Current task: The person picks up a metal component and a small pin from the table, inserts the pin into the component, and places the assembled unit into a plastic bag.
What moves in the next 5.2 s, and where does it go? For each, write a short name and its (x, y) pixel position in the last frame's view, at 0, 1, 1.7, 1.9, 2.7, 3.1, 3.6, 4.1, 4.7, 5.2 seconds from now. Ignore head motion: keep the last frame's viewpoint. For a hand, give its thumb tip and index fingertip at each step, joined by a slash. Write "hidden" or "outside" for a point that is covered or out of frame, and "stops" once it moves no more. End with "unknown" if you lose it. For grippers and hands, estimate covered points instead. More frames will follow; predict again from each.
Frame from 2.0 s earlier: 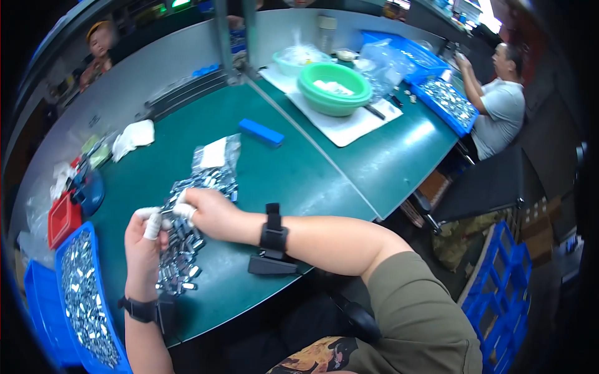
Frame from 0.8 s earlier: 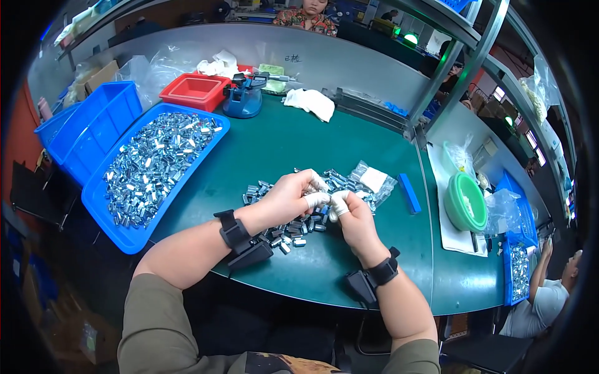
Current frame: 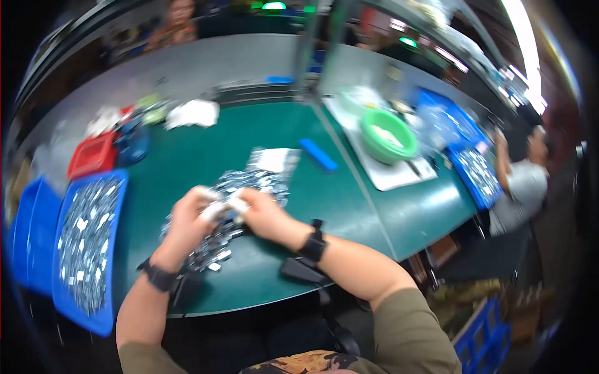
right hand: (233, 204)/(231, 207) (227, 203)/(228, 206) (233, 204)/(233, 209) (233, 204)/(233, 208) (240, 201)/(240, 205) (238, 202)/(239, 206) (225, 200)/(225, 198) (224, 202)/(222, 205) (228, 204)/(227, 212) (248, 191)/(244, 197)

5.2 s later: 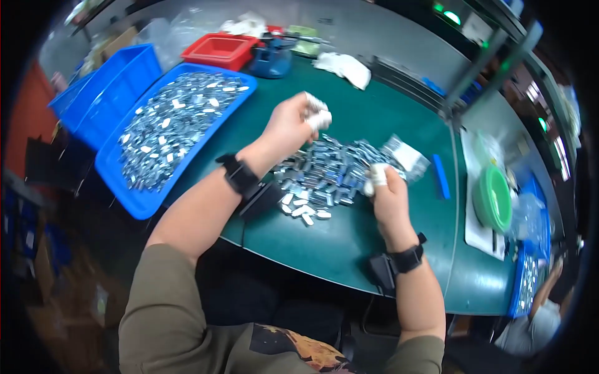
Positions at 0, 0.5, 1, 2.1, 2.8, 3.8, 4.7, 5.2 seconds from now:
thin metal pin: hidden (352, 166) (351, 159) (371, 157) (360, 157) (373, 165) (364, 164) (360, 164)
silver hex metal component: hidden hidden hidden hidden (349, 151) (353, 135) hidden hidden
silver hex metal component: hidden hidden hidden hidden hidden hidden (329, 140) (353, 160)
left hand: (322, 117)/(320, 111) (310, 122)/(312, 112) (336, 140)/(339, 136) (313, 116)/(312, 111) (347, 152)/(345, 146) (346, 143)/(349, 129) (326, 144)/(328, 137) (349, 164)/(354, 156)

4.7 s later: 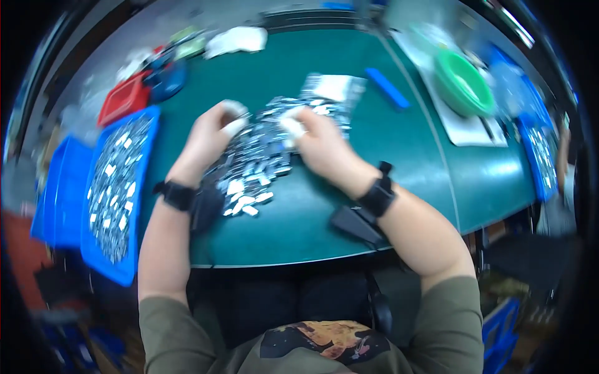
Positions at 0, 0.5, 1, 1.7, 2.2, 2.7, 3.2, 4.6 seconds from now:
silver hex metal component: (246, 117) (268, 124) (230, 98) hidden hidden hidden hidden hidden
silver hex metal component: hidden hidden hidden (235, 112) (269, 116) (273, 140) hidden hidden
left hand: (244, 123)/(244, 115) (266, 131)/(268, 120) (236, 102)/(237, 93) (237, 107)/(238, 108) (265, 122)/(270, 115) (276, 150)/(276, 132) (112, 117)/(108, 116) (264, 141)/(258, 130)
right hand: (283, 124)/(281, 125) (288, 124)/(288, 128) (294, 113)/(285, 125) (287, 122)/(281, 125) (287, 122)/(281, 124) (287, 126)/(284, 146) (295, 112)/(288, 126) (282, 132)/(282, 151)

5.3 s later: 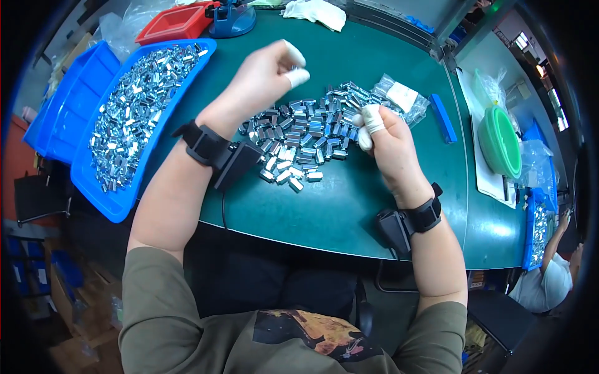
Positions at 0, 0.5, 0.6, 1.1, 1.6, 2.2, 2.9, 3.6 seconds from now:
thin metal pin: (357, 106) (346, 102) (345, 101) (349, 112) hidden hidden (356, 105) (349, 111)
silver hex metal component: hidden (317, 79) (331, 86) (344, 103) (356, 117) (356, 132) hidden hidden
left hand: (305, 69)/(300, 62) (317, 81)/(316, 78) (325, 81)/(327, 80) (339, 101)/(336, 90) (351, 127)/(348, 109) (359, 142)/(353, 127) (242, 25)/(237, 19) (297, 79)/(298, 72)
right hand: (366, 109)/(353, 120) (354, 111)/(346, 117) (355, 110)/(346, 115) (357, 112)/(347, 129) (364, 117)/(352, 135) (375, 110)/(357, 128) (368, 106)/(358, 125) (358, 111)/(348, 120)

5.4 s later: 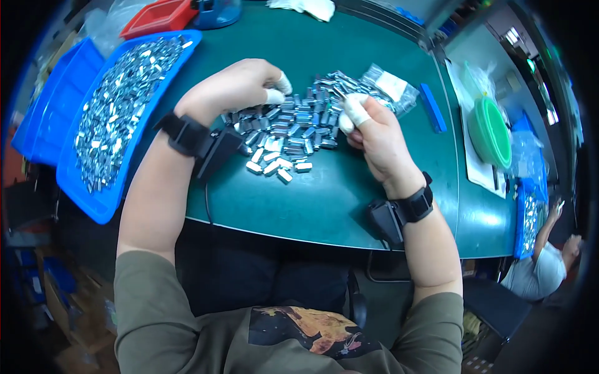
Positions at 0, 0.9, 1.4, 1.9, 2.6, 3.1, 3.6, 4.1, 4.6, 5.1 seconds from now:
thin metal pin: (339, 94) (333, 92) (330, 108) (355, 93) (347, 92) (347, 92) (349, 99) (344, 96) (341, 93) (333, 97)
silver hex metal component: hidden (328, 82) (326, 104) (149, 38) hidden hidden hidden hidden hidden hidden
silver hex metal component: hidden hidden hidden hidden (304, 90) (341, 84) (345, 92) (353, 84) hidden hidden
silver hex metal component: hidden hidden hidden hidden hidden hidden hidden hidden (291, 89) (325, 87)
left hand: (284, 96)/(280, 89) (330, 91)/(333, 81) (326, 113)/(331, 101) (169, 27)/(156, 27) (299, 90)/(309, 82) (337, 83)/(341, 79) (343, 110)/(353, 86) (348, 106)/(357, 79) (285, 91)/(292, 80) (322, 96)/(325, 85)
right hand: (357, 102)/(347, 107) (344, 101)/(336, 104) (339, 106)/(330, 123) (364, 92)/(353, 106) (353, 97)/(345, 105) (352, 104)/(350, 100) (355, 103)/(344, 113) (360, 105)/(347, 118) (344, 106)/(338, 112) (342, 106)/(337, 111)

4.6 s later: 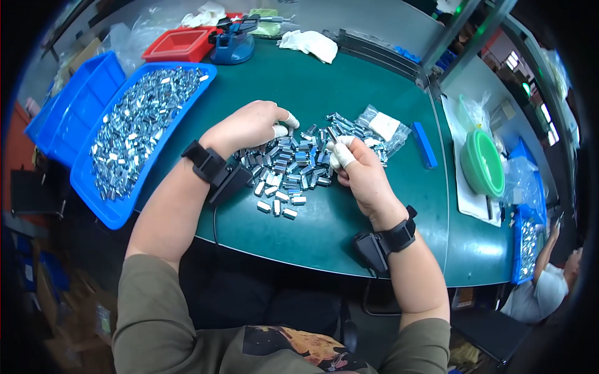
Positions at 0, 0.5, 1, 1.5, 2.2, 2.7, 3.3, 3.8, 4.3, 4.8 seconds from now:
thin metal pin: (332, 135) (326, 138) (333, 153) (337, 145) (343, 134) (342, 134) (338, 133) (338, 149) (342, 143) (347, 138)
silver hex metal component: (290, 129) (318, 129) (326, 146) (335, 158) hidden hidden hidden hidden hidden hidden
silver hex metal component: hidden hidden hidden hidden hidden (317, 131) (326, 120) (332, 144) (336, 135) (334, 156)
left hand: (284, 131)/(292, 121) (315, 138)/(318, 127) (320, 152)/(319, 141) (334, 166)/(334, 153) (186, 57)/(178, 53) (309, 131)/(319, 114) (320, 118)/(324, 114) (328, 145)/(330, 135) (337, 145)/(331, 133) (343, 168)/(330, 154)
right hand: (335, 147)/(330, 152) (334, 146)/(330, 150) (338, 147)/(330, 162) (345, 145)/(329, 152) (353, 134)/(343, 149) (351, 136)/(339, 147) (346, 140)/(335, 145) (343, 145)/(332, 155) (349, 142)/(340, 143) (343, 155)/(334, 162)

